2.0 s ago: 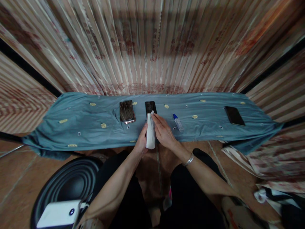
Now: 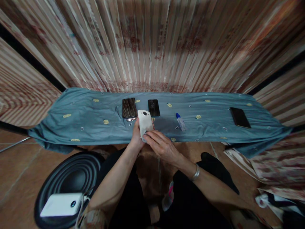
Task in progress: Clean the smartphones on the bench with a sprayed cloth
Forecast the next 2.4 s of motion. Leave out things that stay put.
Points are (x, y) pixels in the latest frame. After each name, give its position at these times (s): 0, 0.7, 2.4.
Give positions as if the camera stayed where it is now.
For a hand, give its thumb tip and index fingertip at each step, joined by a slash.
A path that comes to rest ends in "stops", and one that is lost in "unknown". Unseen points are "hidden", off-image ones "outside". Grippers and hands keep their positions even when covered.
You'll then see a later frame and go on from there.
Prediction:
white smartphone: (145, 124) (151, 126) (150, 114)
small grey cleaning cloth: (144, 138) (158, 127) (149, 120)
left hand: (138, 118)/(151, 117) (146, 119)/(155, 119) (145, 111)/(155, 117)
right hand: (150, 143)/(142, 137) (159, 131)/(155, 124) (151, 127)/(145, 119)

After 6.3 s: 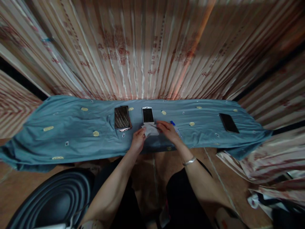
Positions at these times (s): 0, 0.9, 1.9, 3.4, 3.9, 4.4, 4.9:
small grey cleaning cloth: (151, 130) (149, 134) (145, 133) (147, 137) (150, 142) (152, 141) (148, 137)
clear spray bottle with blue cap: (175, 128) (167, 136) (161, 137) (157, 141) (167, 149) (170, 128) (176, 128)
left hand: (147, 126)/(148, 129) (147, 131)/(147, 128) (143, 130)/(143, 126) (152, 143)/(151, 135) (153, 148)/(154, 138) (152, 144)/(153, 137) (145, 137)/(146, 132)
right hand: (158, 124)/(155, 123) (162, 128)/(157, 128) (154, 132)/(154, 124) (154, 142)/(149, 133) (162, 143)/(158, 131) (167, 129)/(170, 121) (158, 127)/(148, 131)

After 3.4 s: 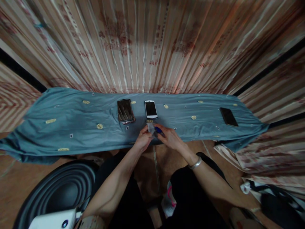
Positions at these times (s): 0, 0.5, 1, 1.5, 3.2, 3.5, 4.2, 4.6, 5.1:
small grey cleaning cloth: (151, 128) (154, 134) (157, 132) (152, 129) (158, 131) (160, 129) (169, 113) (158, 115) (145, 128)
clear spray bottle with blue cap: (161, 133) (171, 140) (172, 121) (178, 121) stops
dark green smartphone: (125, 110) (125, 110) (125, 110) (125, 110) hidden hidden (156, 126) (153, 132) (149, 124)
left hand: (157, 135)/(156, 127) (158, 139)/(158, 130) (157, 135)/(157, 129) (151, 129)/(150, 124) unknown
right hand: (158, 134)/(153, 125) (166, 135)/(162, 124) (169, 122)/(172, 114) (161, 119)/(152, 124) (160, 125)/(157, 126) (163, 123)/(159, 124) (172, 112)/(165, 112) (159, 120)/(156, 109) (147, 138)/(141, 125)

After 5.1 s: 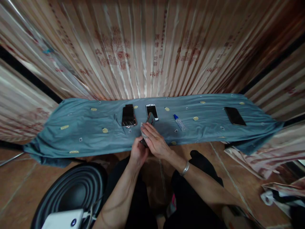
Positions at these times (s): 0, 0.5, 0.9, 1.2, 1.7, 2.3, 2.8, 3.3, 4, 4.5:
small grey cleaning cloth: (144, 130) (152, 118) (158, 118) (159, 120) (155, 124) (146, 135) (143, 144) (140, 139) (153, 121) (144, 133)
dark green smartphone: (149, 126) (151, 135) (151, 132) (151, 133) (149, 132) (141, 132) (138, 132) (143, 129) (149, 136) (143, 133)
left hand: (142, 136)/(145, 130) (147, 137)/(151, 132) (146, 138)/(152, 132) (146, 138)/(152, 133) (142, 134)/(149, 132) (134, 132)/(142, 128) (132, 133)/(140, 130) (138, 134)/(143, 131) (142, 135)/(151, 134) (137, 135)/(145, 129)
right hand: (146, 139)/(141, 127) (155, 124)/(151, 114) (158, 120)/(156, 113) (158, 119)/(155, 114) (154, 125)/(154, 116) (150, 139)/(143, 133) (147, 146)/(139, 143) (145, 144)/(137, 136) (155, 125)/(150, 118) (148, 139)/(141, 130)

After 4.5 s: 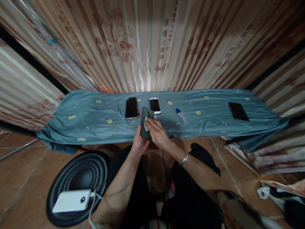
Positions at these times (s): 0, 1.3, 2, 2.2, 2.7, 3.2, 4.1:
small grey cleaning cloth: (146, 123) (148, 119) (161, 116) (162, 114) (159, 116) (151, 132) (146, 134)
dark green smartphone: (146, 123) hidden (154, 126) (153, 124) (153, 122) (145, 121) (148, 122)
right hand: (150, 129)/(144, 121) (151, 125)/(145, 118) (162, 115)/(157, 111) (163, 113)/(159, 114) (159, 113)/(159, 117) (151, 129)/(151, 134) (150, 137)/(143, 130)

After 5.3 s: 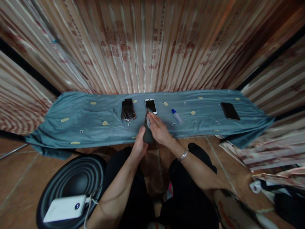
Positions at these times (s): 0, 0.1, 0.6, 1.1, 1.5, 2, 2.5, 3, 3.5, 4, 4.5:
small grey cleaning cloth: (149, 121) (151, 118) (143, 125) (153, 116) (148, 122) (144, 123) (151, 115) (153, 116) (144, 135) (139, 142) (131, 140)
dark green smartphone: (148, 128) (149, 128) (146, 126) (148, 126) (145, 125) (148, 127) (148, 128) (144, 126) (136, 124) stops
left hand: (145, 126)/(148, 122) (147, 128)/(150, 123) (141, 125)/(146, 120) (143, 127)/(150, 125) (140, 127)/(145, 123) (142, 127)/(148, 123) (143, 129)/(149, 126) (136, 128)/(140, 125) (129, 127)/(135, 124) (127, 127)/(140, 123) (125, 128)/(140, 124)
right hand: (150, 124)/(146, 114) (152, 120)/(149, 111) (146, 129)/(141, 118) (155, 118)/(151, 112) (151, 125)/(146, 119) (147, 126)/(140, 119) (153, 116)/(148, 110) (149, 114)/(147, 117) (141, 134)/(139, 135) (143, 145)/(138, 134) (135, 142)/(128, 132)

